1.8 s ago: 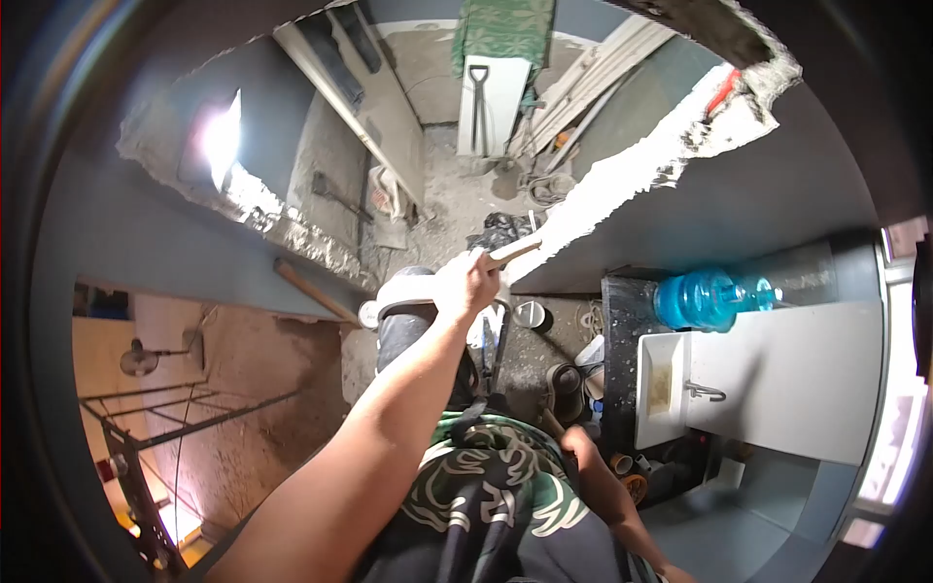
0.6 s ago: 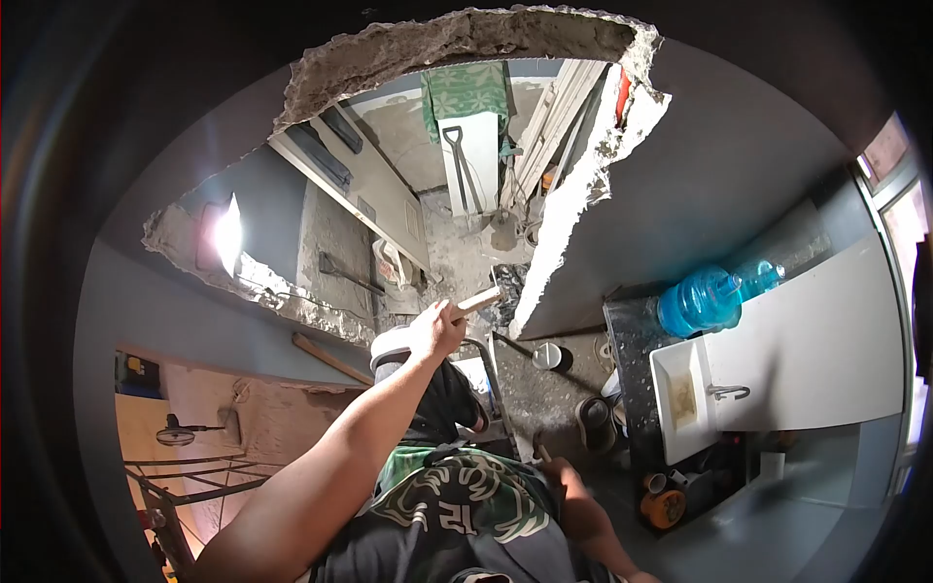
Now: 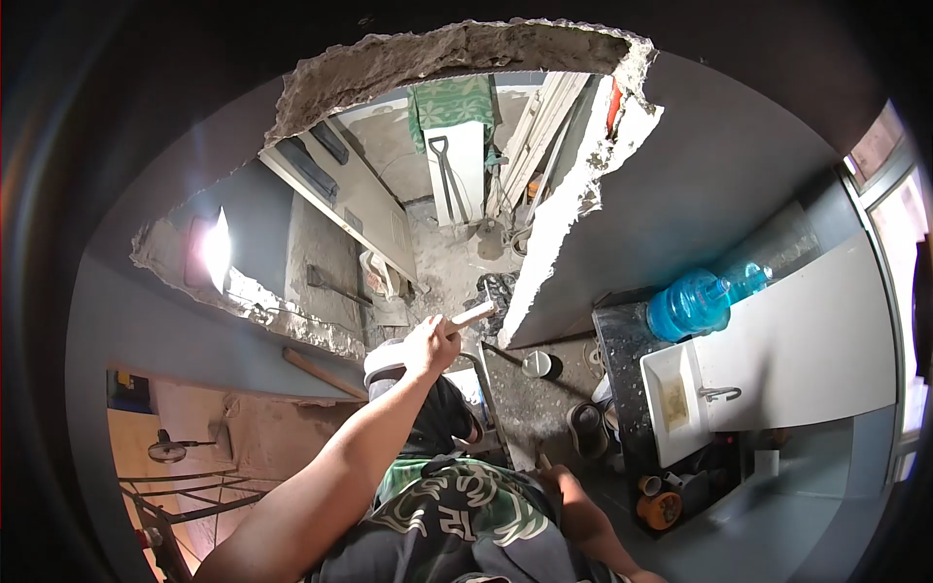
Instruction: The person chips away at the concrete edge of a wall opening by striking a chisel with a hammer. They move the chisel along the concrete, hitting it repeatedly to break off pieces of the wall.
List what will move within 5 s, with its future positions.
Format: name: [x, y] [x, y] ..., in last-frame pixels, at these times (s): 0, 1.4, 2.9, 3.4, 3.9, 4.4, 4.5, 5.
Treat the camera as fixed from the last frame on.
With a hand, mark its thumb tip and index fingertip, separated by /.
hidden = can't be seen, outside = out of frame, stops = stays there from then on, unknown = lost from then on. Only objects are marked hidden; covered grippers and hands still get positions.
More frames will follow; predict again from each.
wooden-handled chisel: [465, 319] [533, 203] [481, 84] [483, 84] [484, 137] [482, 110] stops
claw hammer with wooden handle: [545, 462] hidden [707, 159] [677, 167] [591, 267] [595, 309] [597, 317] [497, 189]
left hand: [452, 329]/[444, 323] [530, 232]/[511, 224] [484, 96]/[488, 126] [484, 97]/[491, 127] [478, 148]/[476, 154] [491, 125]/[483, 144] [488, 124]/[481, 145] [496, 126]/[487, 144]
right hand: [536, 469]/[543, 477] [566, 510]/[555, 510] [603, 145]/[611, 147] [575, 162]/[586, 164] [566, 291]/[573, 304] [572, 320]/[577, 338] [567, 304]/[571, 321] [519, 203]/[535, 208]

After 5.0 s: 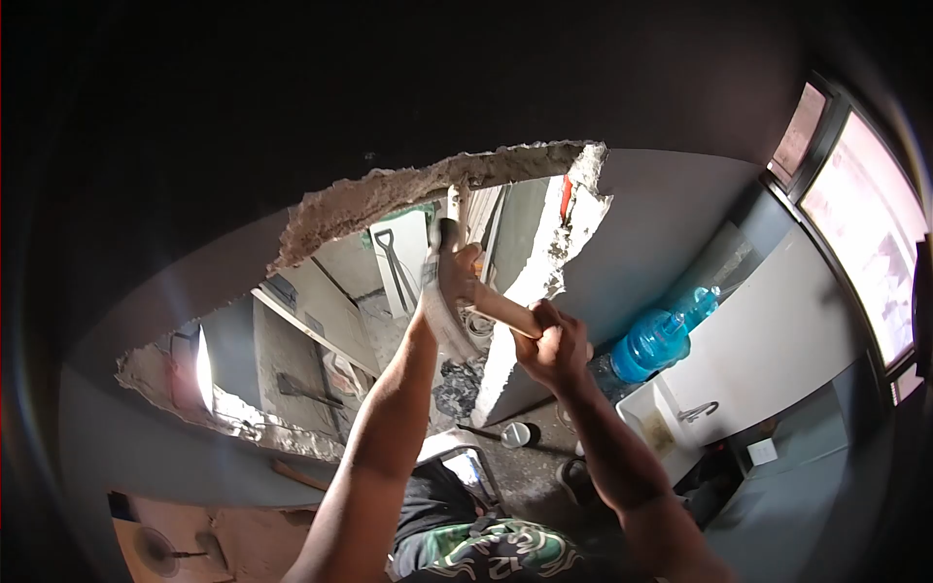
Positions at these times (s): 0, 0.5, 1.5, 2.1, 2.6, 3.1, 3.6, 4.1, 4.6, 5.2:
wooden-handled chisel: [458, 223] [458, 226] [452, 223] [455, 223] [454, 221] [461, 223] [480, 223] [458, 225] stops
claw hammer with wooden handle: [499, 308] [475, 323] [443, 351] [480, 316] [485, 293] [455, 354] [491, 376] [508, 334] [475, 316] [488, 355]
left hand: [476, 241]/[469, 258] [465, 247]/[460, 254] [470, 238]/[462, 249] [466, 238]/[458, 249] [442, 225]/[446, 238] [477, 235]/[470, 246] [492, 235]/[484, 250] [469, 236]/[462, 249] [461, 234]/[454, 237] [469, 234]/[462, 248]
right hand: [519, 317]/[534, 320] [505, 327]/[514, 326] [490, 345]/[490, 323] [519, 309]/[523, 296] [523, 300]/[529, 291] [500, 345]/[502, 316] [531, 341]/[542, 326] [535, 321]/[547, 329] [505, 311]/[512, 299] [514, 317]/[524, 311]

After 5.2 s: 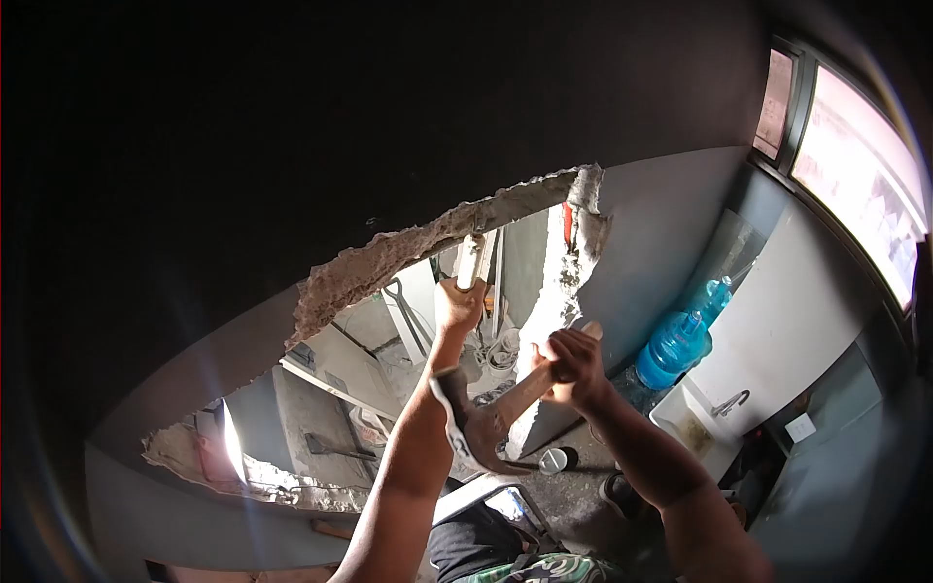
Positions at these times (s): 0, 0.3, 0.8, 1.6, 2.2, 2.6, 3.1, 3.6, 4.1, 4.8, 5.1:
wooden-handled chisel: [468, 267] [468, 267] [455, 267] [462, 260] [465, 268] [462, 270] [468, 268] [464, 269] [487, 286] [465, 275] [462, 275]
claw hammer with wooden handle: [519, 398] [506, 363] [520, 307] [531, 300] [550, 401] [526, 318] [530, 366] [517, 315] [541, 406] [551, 380] [540, 376]
right hand: [539, 356]/[548, 349] [541, 352]/[542, 334] [542, 323]/[547, 315] [547, 320]/[552, 311] [561, 407]/[570, 410] [536, 340]/[543, 335] [533, 344]/[540, 338] [527, 337]/[535, 332] [546, 400]/[549, 400] [543, 343]/[559, 356] [533, 344]/[549, 354]

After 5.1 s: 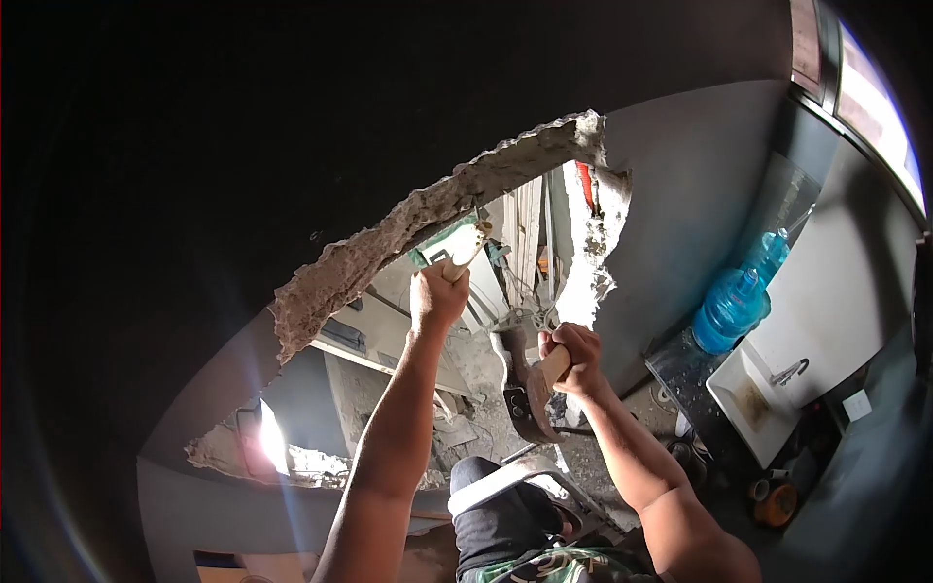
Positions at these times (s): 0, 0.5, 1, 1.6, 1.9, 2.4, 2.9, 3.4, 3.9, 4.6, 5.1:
wooden-handled chisel: [462, 258] [459, 253] [459, 253] [468, 219] [503, 325] [451, 307] [606, 273] [485, 252] [477, 283] [476, 285] [603, 252]
claw hammer with wooden handle: [550, 370] [543, 356] [535, 384] [543, 300] [580, 422] [680, 532] [688, 554] [690, 540] [683, 545] [696, 552] [687, 562]
left hand: [465, 263]/[460, 273] [459, 261]/[454, 268] [458, 259]/[452, 268] [469, 244]/[463, 251] [512, 345]/[499, 347] [466, 326]/[462, 340] [580, 287]/[600, 303] [491, 273]/[486, 286] [489, 304]/[470, 331] [465, 289]/[506, 301] [611, 261]/[625, 293]
right hand: [542, 333]/[559, 344] [532, 307]/[550, 321] [530, 317]/[544, 330] [557, 303]/[562, 305] [575, 421]/[581, 425] [678, 548]/[683, 549] [679, 574]/[683, 578] [689, 557]/[697, 556] [679, 563]/[687, 564] [690, 568]/[694, 569] [682, 577]/[687, 579]

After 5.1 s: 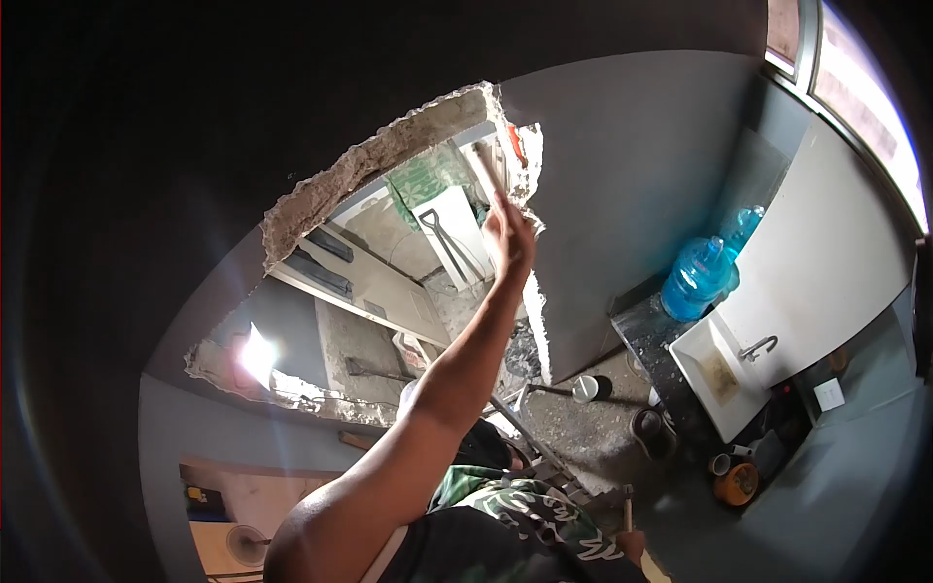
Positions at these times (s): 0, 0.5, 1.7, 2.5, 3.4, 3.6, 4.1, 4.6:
wooden-handled chisel: [491, 185] [381, 359] [378, 189] [378, 185] [377, 185] [390, 265] [389, 186] [391, 179]
claw hammer with wooden handle: [628, 517] [598, 395] [426, 206] [458, 161] [434, 193] [455, 217] [542, 224] [473, 201]
left hand: [494, 191]/[515, 218] [399, 361]/[398, 367] [385, 206]/[387, 212] [382, 198]/[389, 210] [386, 194]/[394, 209] [378, 257]/[373, 274] [392, 198]/[388, 214] [392, 191]/[394, 209]
right hand: [622, 533]/[628, 536] [593, 410]/[607, 414] [426, 223]/[438, 228] [428, 196]/[434, 208] [431, 207]/[440, 221] [446, 231]/[459, 248] [531, 233]/[523, 253] [462, 219]/[458, 236]

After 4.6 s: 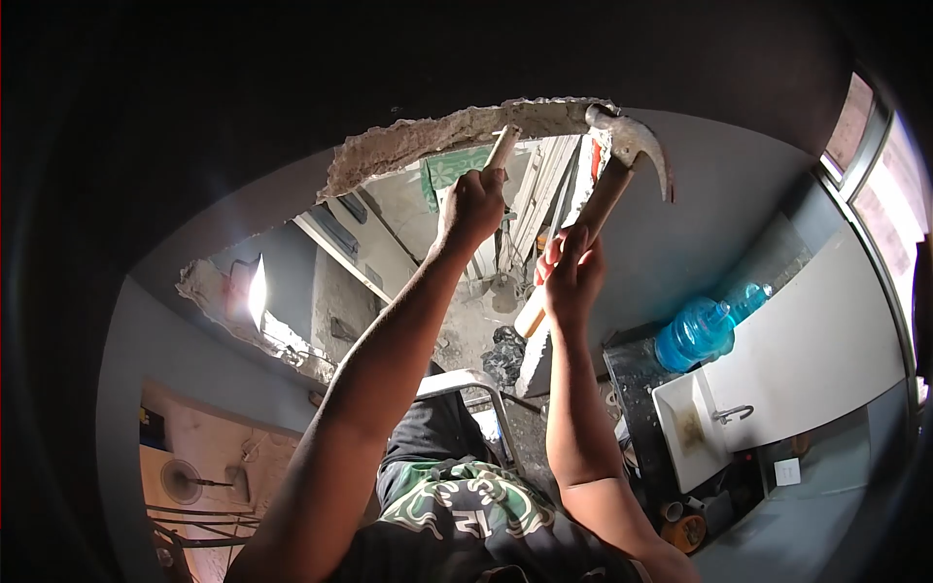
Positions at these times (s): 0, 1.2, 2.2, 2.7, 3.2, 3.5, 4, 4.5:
wooden-handled chisel: [499, 154] [513, 148] [518, 149] [506, 141] [474, 169] [555, 270] [389, 296] [409, 336]
claw hammer with wooden handle: [596, 208] [640, 198] [588, 203] [546, 200] [588, 281] [606, 300] [543, 258] [581, 180]
left hand: [499, 166]/[488, 185] [520, 170]/[510, 170] [522, 154]/[510, 174] [507, 148]/[511, 173] [474, 190]/[472, 208] [540, 243]/[532, 250] [401, 305]/[403, 315] [415, 342]/[415, 353]
right hand: [583, 222]/[567, 235] [625, 188]/[597, 205] [574, 200]/[559, 220] [549, 201]/[538, 225] [588, 276]/[577, 297] [606, 298]/[593, 318] [544, 275]/[563, 273] [584, 199]/[600, 200]

